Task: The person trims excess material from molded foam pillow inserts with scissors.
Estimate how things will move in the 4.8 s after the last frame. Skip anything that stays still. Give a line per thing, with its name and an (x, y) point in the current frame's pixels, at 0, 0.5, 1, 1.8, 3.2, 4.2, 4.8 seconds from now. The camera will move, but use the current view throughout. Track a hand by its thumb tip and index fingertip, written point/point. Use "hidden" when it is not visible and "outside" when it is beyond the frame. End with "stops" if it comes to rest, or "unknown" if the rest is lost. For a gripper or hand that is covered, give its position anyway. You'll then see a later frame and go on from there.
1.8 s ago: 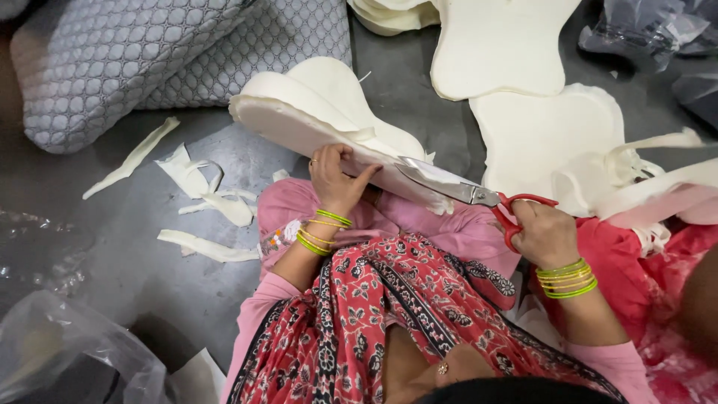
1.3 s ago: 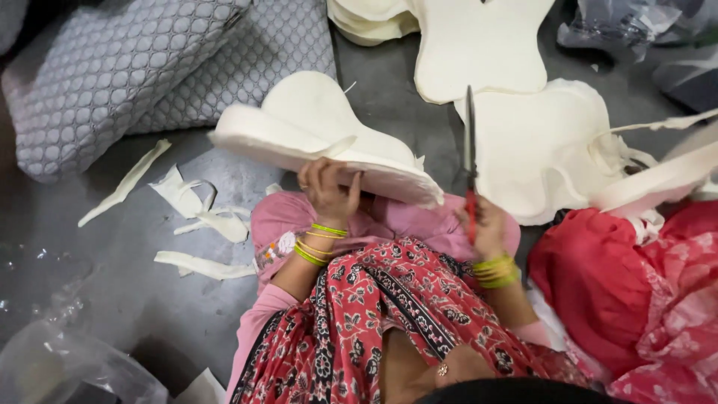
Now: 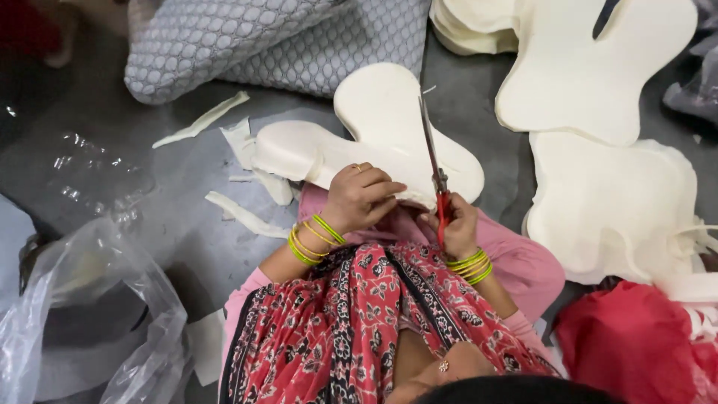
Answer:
red-handled scissors: (439, 180) (468, 218) (470, 232) (464, 228) (456, 234) (451, 216) (419, 172)
left hand: (397, 199)/(398, 190) (386, 187)/(381, 189) (393, 197)/(387, 195) (387, 206)/(383, 204) (376, 216)/(387, 203) (312, 160)/(312, 143) (346, 189)/(349, 184)
right hand: (423, 217)/(436, 212) (461, 257)/(475, 228) (480, 268)/(499, 245) (476, 259)/(501, 242) (468, 251)/(485, 242) (439, 243)/(460, 230) (412, 210)/(423, 200)

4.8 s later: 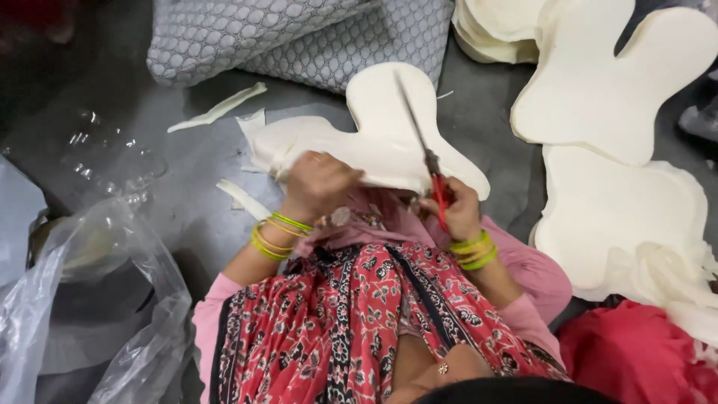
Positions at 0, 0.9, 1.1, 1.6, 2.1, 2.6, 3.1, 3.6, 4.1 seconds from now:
red-handled scissors: (432, 165) (473, 199) (476, 202) (529, 218) (540, 217) (565, 230) (568, 246) (557, 247) (609, 204)
cream butterfly-shaped foam pillow insert: (379, 144) (377, 148) (376, 156) (384, 156) (445, 117) (394, 36) (374, 41) (366, 48) (385, 71)
left hand: (357, 178)/(360, 173) (291, 175)/(294, 164) (321, 198)/(325, 192) (386, 123)/(362, 107) (421, 62)/(410, 57) outside (351, 49)/(368, 28) (340, 78)/(352, 59) (357, 105)/(363, 81)
right hand: (423, 203)/(434, 194) (458, 233)/(469, 228) (461, 232)/(473, 229) (499, 238)/(504, 245) (506, 235)/(510, 236) (537, 244)/(534, 245) (531, 277)/(563, 256) (522, 284)/(557, 258) (533, 233)/(564, 222)

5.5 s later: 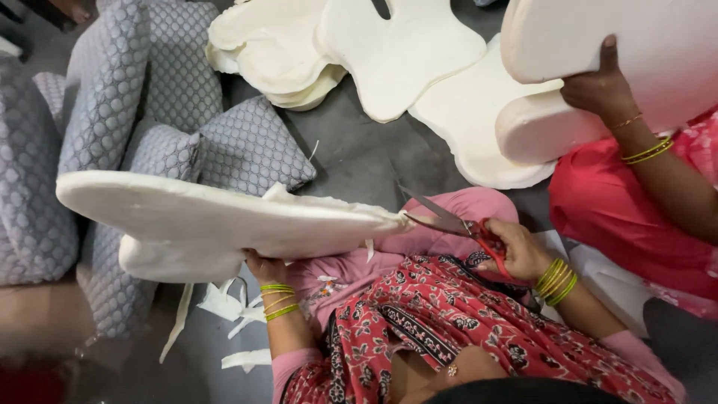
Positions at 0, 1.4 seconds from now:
red-handled scissors: (467, 228) (443, 236)
right hand: (477, 270)/(485, 237) (450, 277)/(462, 241)

